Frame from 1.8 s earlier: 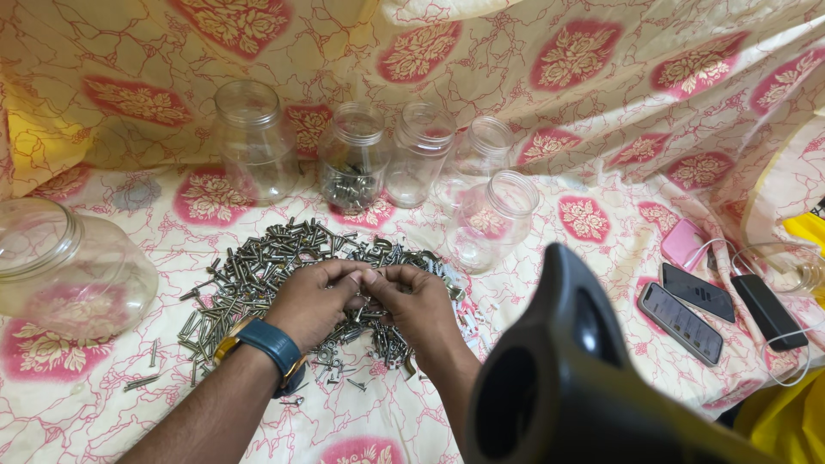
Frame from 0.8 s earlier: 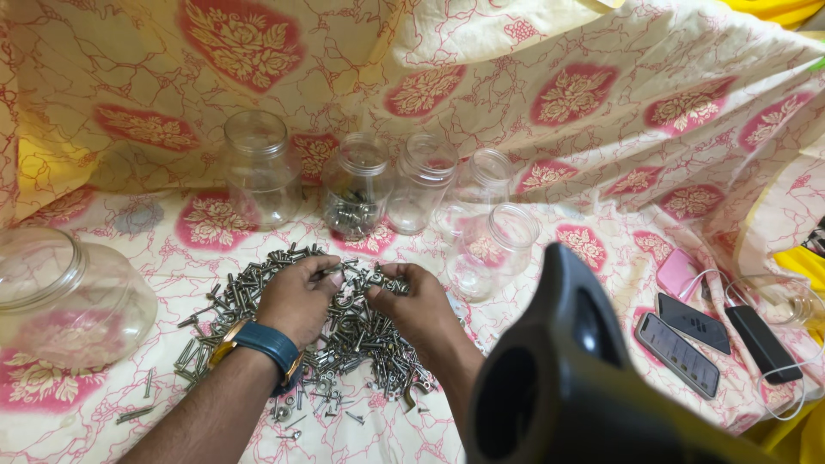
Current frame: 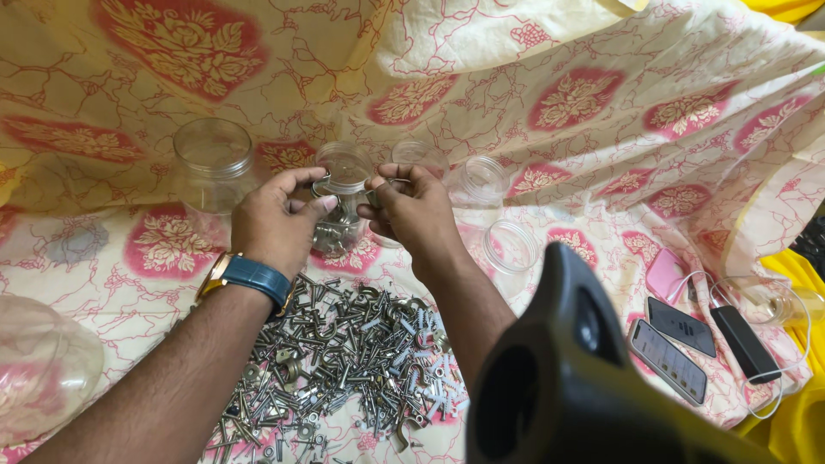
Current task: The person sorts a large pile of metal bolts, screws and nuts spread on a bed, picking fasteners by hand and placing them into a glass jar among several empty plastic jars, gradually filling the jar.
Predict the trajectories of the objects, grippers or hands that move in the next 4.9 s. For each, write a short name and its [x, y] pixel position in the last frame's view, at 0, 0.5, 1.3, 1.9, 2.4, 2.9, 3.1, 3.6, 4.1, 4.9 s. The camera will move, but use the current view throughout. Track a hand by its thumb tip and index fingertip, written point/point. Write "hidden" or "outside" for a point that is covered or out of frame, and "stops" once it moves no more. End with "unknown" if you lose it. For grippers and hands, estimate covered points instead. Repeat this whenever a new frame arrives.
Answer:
curved metal pipe clamp: [318, 186] [319, 155] [327, 161] [335, 165] [339, 180] hidden hidden hidden hidden hidden
curved metal pipe clamp: [375, 192] [375, 159] [360, 158] [359, 155] [353, 162] hidden hidden hidden hidden hidden
curved metal pipe clamp: hidden hidden hidden hidden hidden hidden hidden hidden [374, 304] [389, 294]
left hand: [332, 207]/[320, 177] [331, 165]/[320, 145] [339, 172]/[331, 146] [337, 171]/[328, 144] [335, 171]/[329, 146] [300, 221]/[298, 189] [296, 267]/[291, 242] [308, 338]/[296, 313] [335, 347]/[331, 317] [327, 324]/[319, 327]
right hand: [373, 182]/[380, 172] [341, 160]/[364, 141] [362, 153]/[376, 147] [356, 157]/[362, 141] [355, 158]/[358, 141] [372, 193]/[375, 186] [372, 246]/[377, 241] [368, 317]/[364, 293] [381, 318]/[373, 302] [384, 308]/[388, 300]

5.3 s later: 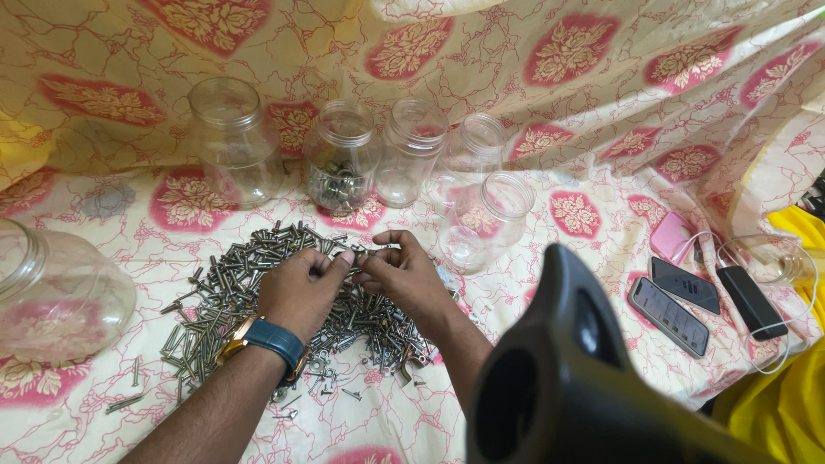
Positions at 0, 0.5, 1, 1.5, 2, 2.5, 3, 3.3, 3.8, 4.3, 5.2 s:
curved metal pipe clamp: [320, 269] [316, 268] [327, 263] [328, 262] [333, 264] [332, 265] [331, 276] [340, 279] [341, 275] [330, 274] [338, 221]
curved metal pipe clamp: [365, 258] [357, 259] [360, 262] [373, 257] [369, 259] [361, 262] [356, 272] [360, 279] [364, 281] [358, 274] [385, 229]
left hand: [349, 261]/[331, 283] [336, 277]/[317, 275] [344, 283]/[310, 245] [343, 281]/[319, 245] [344, 279]/[325, 248] [339, 284]/[324, 246] [344, 297]/[343, 249] [345, 302]/[342, 258] [335, 294]/[338, 265] [342, 287]/[345, 259] [338, 235]/[337, 226]
right hand: [367, 262]/[376, 245] [352, 276]/[353, 247] [361, 275]/[365, 243] [373, 273]/[372, 237] [369, 274]/[370, 240] [352, 284]/[355, 239] [340, 294]/[346, 255] [339, 308]/[342, 263] [338, 308]/[354, 256] [343, 293]/[349, 251] [377, 235]/[375, 209]

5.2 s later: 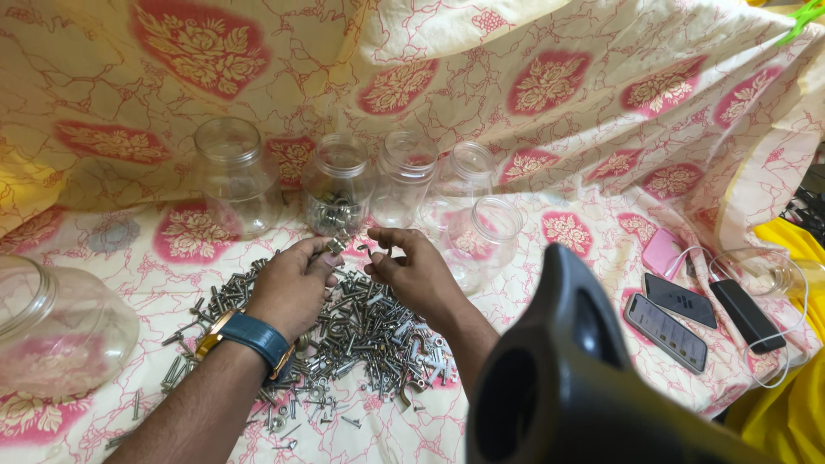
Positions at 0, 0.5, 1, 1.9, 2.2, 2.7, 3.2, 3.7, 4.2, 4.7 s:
curved metal pipe clamp: [335, 245] [319, 196] [318, 156] [328, 140] hidden hidden hidden hidden hidden hidden
curved metal pipe clamp: [380, 251] [387, 198] [376, 160] [354, 144] hidden hidden hidden hidden hidden hidden
curved metal pipe clamp: hidden hidden hidden hidden hidden hidden hidden [339, 342] [339, 334] [331, 317]
curved metal pipe clamp: hidden hidden hidden hidden hidden hidden hidden [428, 330] [435, 315] [403, 292]
left hand: [335, 259]/[335, 250] [332, 206]/[319, 192] [332, 169]/[315, 147] [339, 151]/[321, 134] [339, 156]/[319, 129] [327, 185]/[312, 158] [334, 304]/[324, 290] [350, 354]/[345, 331] [354, 332]/[345, 326] [353, 304]/[345, 305]
right hand: [373, 257]/[370, 233] [361, 205]/[369, 190] [358, 164]/[368, 158] [350, 156]/[361, 133] [351, 157]/[360, 128] [381, 194]/[382, 176] [396, 306]/[396, 285] [425, 342]/[424, 318] [432, 326]/[433, 307] [402, 305]/[402, 285]

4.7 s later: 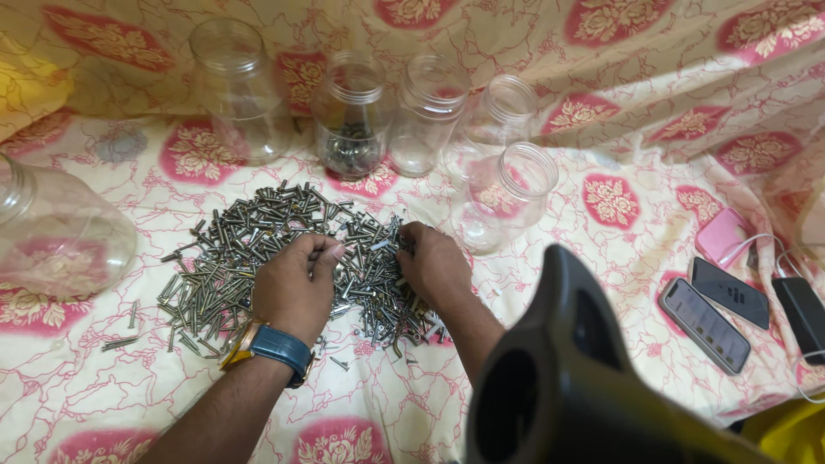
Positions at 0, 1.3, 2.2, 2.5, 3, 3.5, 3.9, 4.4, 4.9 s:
curved metal pipe clamp: [316, 258] [348, 281] [349, 252] [357, 249] [357, 234] [369, 241] [353, 236] [348, 231] [344, 223]
curved metal pipe clamp: [404, 241] [408, 257] [383, 246] [386, 258] [384, 250] [390, 249] [383, 244] [374, 238] [367, 231]
left hand: [341, 247]/[333, 247] [376, 293]/[355, 265] [370, 266]/[346, 219] [364, 270]/[365, 234] [357, 258]/[352, 206] [358, 255]/[363, 236] [352, 249]/[356, 227] [356, 241]/[361, 224] [346, 229]/[350, 214]
right hand: [400, 255]/[403, 234] [397, 272]/[389, 250] [379, 248]/[369, 232] [357, 274]/[351, 235] [361, 272]/[362, 221] [354, 264]/[368, 229] [349, 256]/[362, 220] [354, 248]/[361, 218] [346, 236]/[353, 210]

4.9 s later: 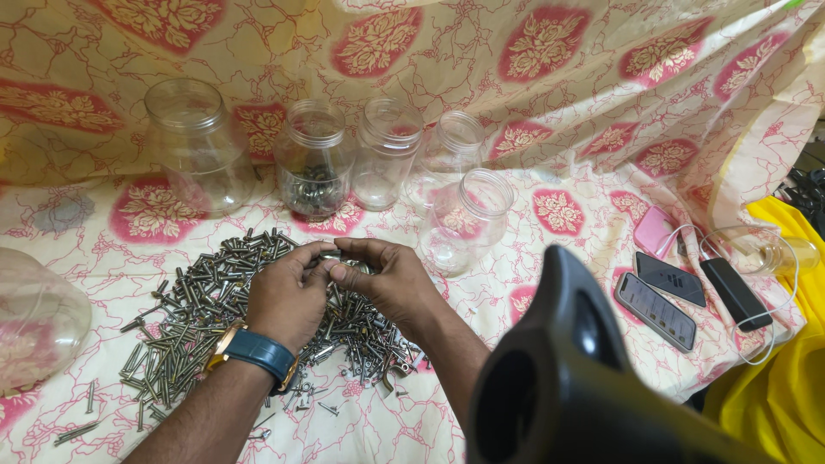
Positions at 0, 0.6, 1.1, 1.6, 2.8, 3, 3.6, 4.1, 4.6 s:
curved metal pipe clamp: [325, 260] [320, 261] [315, 261] [301, 258] [291, 265] [289, 267] [314, 281] [331, 288] [341, 284]
curved metal pipe clamp: [351, 264] [357, 264] [362, 264] [363, 261] [345, 271] [342, 275] [360, 277] [381, 276] [381, 278]
left hand: [328, 266]/[329, 250] [330, 256]/[335, 249] [327, 257]/[321, 252] [315, 256]/[317, 242] [319, 268]/[295, 270] [320, 268]/[295, 274] [295, 252]/[311, 277] [325, 262]/[327, 285] [359, 290]/[342, 271]
right hand: [332, 272]/[333, 246] [334, 255]/[334, 241] [357, 271]/[352, 256] [359, 265]/[352, 244] [349, 277]/[338, 255] [341, 291]/[332, 267] [365, 284]/[364, 271] [381, 285]/[377, 271] [393, 262]/[374, 274]

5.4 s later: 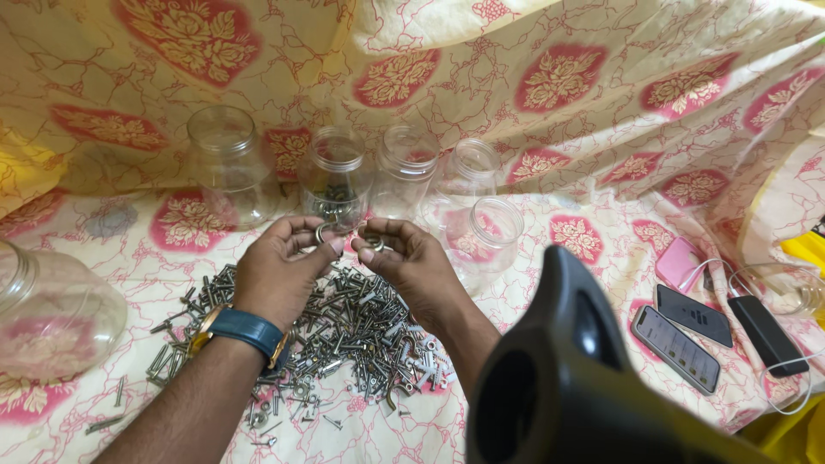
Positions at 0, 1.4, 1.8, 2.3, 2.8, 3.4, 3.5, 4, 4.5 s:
clear jar with metal clamps: [335, 180] [335, 180] [335, 180] [337, 184] [338, 204] stops
curved metal pipe clamp: [326, 233] [327, 147] [331, 145] hidden hidden hidden hidden hidden hidden
curved metal pipe clamp: [370, 241] [350, 139] [346, 136] hidden hidden hidden hidden hidden hidden
left hand: [338, 245]/[325, 223] [333, 154]/[317, 143] [326, 138]/[316, 140] [324, 158]/[319, 148] [325, 188]/[323, 171] [317, 262]/[306, 254] [315, 288]/[304, 280] [331, 342]/[320, 330] [348, 363]/[338, 338]
right hand: [363, 252]/[365, 225] [346, 145]/[359, 132] [342, 133]/[356, 130] [346, 171]/[345, 155] [353, 195]/[351, 189] [360, 276]/[367, 266] [365, 301]/[369, 292] [403, 331]/[407, 311] [421, 338]/[422, 323]

